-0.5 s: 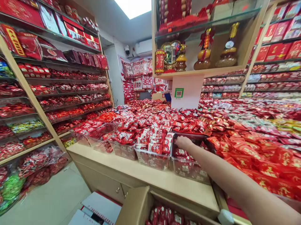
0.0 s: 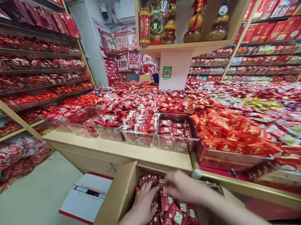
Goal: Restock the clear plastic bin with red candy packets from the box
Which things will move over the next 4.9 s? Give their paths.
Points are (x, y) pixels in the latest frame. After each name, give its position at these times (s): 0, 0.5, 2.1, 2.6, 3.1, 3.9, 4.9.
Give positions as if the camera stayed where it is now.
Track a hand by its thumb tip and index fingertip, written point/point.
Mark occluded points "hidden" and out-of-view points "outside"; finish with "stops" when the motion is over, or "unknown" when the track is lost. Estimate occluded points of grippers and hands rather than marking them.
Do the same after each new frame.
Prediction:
handful of dark red candy packets: (166, 201) (170, 205) (173, 120) (173, 121) (173, 119) hidden hidden
left hand: (153, 208)/(159, 188) (157, 209)/(164, 196) unknown
right hand: (164, 186)/(164, 185) (172, 212)/(170, 206) (177, 121)/(174, 120) (176, 119)/(174, 120) (177, 118)/(176, 117) (191, 215)/(182, 199) (192, 212)/(182, 197)

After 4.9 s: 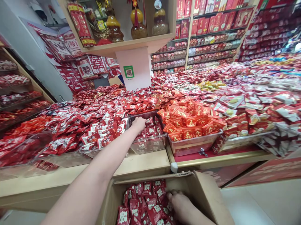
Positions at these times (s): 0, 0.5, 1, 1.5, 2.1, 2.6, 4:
small stack of dark red candy packets: hidden hidden hidden hidden hidden (161, 213) (146, 212)
left hand: (146, 125)/(146, 122) (152, 123)/(151, 118) (157, 123)/(156, 120) (150, 120)/(149, 117) (154, 186)/(156, 181) (168, 224)/(167, 208) (145, 211)/(139, 183)
right hand: (179, 212)/(169, 199) (178, 215)/(168, 197) (177, 212)/(168, 197) (178, 209)/(168, 198) (169, 202)/(171, 200) (167, 212)/(168, 204) (154, 219)/(149, 211)

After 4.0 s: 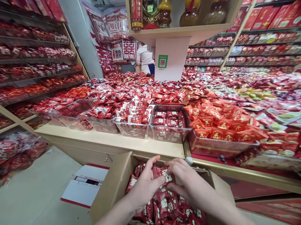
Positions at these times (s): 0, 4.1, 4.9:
small stack of dark red candy packets: (166, 177) (166, 116) (167, 114)
left hand: (167, 175)/(160, 156) (164, 117)/(164, 114) (163, 120)/(165, 116)
right hand: (171, 184)/(168, 177) (168, 118)/(166, 115) (169, 113)/(169, 113)

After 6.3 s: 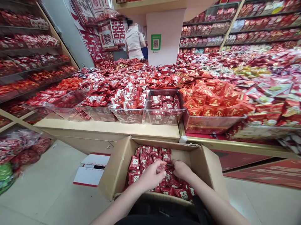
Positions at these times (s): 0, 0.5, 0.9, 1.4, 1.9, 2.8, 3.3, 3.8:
dark red candy packet: hidden (166, 155) (165, 155) (158, 154) (162, 105) hidden hidden hidden
dark red candy packet: hidden hidden hidden hidden hidden (142, 125) (150, 127) hidden
left hand: (166, 172)/(167, 164) (172, 159)/(171, 151) (173, 163)/(173, 158) (158, 155)/(156, 147) (137, 141)/(135, 133) (147, 132)/(138, 118) (143, 129)/(140, 118) (128, 147)/(127, 143)
right hand: (177, 172)/(173, 167) (173, 149)/(175, 152) (171, 152)/(171, 154) (165, 167)/(164, 162) (166, 112)/(166, 112) (143, 127)/(149, 121) (156, 124)/(155, 121) (166, 105)/(166, 100)

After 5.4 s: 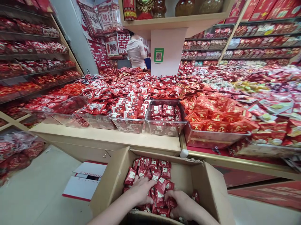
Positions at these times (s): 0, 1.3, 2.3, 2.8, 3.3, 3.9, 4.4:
dark red candy packet: hidden (158, 183) (166, 113) hidden hidden hidden hidden
dark red candy packet: hidden hidden (147, 195) (149, 200) (150, 197) (143, 147) (151, 144)
left hand: (153, 205)/(157, 185) (157, 167)/(164, 171) (147, 185)/(151, 182) (151, 192)/(155, 190) (152, 189)/(154, 187) (139, 138)/(151, 143) (155, 146)/(161, 147)
right hand: (173, 217)/(167, 204) (164, 187)/(158, 183) (163, 120)/(164, 120) (163, 120)/(165, 120) (160, 123)/(161, 123) (152, 127)/(150, 125) (157, 147)/(157, 148)

